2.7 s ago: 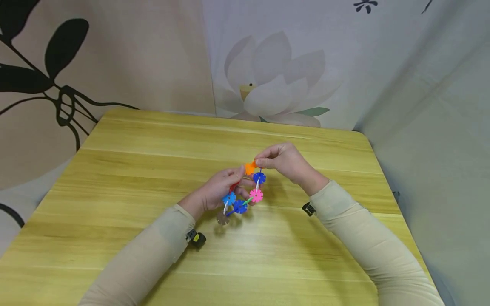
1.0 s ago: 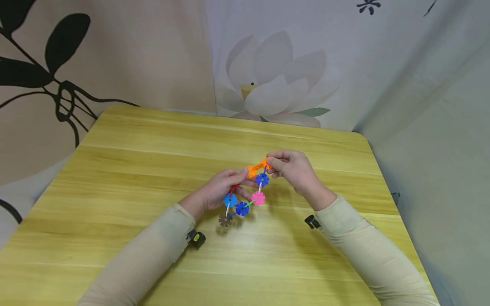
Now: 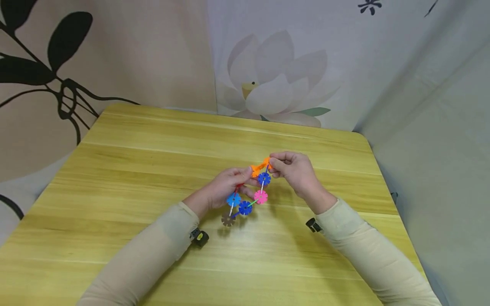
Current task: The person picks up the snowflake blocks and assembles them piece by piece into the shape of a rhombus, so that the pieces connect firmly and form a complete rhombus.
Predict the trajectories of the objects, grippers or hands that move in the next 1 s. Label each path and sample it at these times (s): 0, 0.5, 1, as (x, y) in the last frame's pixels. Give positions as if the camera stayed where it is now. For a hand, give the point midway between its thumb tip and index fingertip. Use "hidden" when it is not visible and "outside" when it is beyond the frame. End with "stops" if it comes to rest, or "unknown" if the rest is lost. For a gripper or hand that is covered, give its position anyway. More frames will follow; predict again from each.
multicolored snowflake block assembly: (248, 192) (248, 189) (250, 175)
orange snowflake block: (256, 171) (254, 168) (248, 155)
orange snowflake block: (262, 166) (259, 164) (251, 150)
left hand: (252, 175) (249, 170) (241, 153)
right hand: (265, 159) (266, 157) (259, 172)

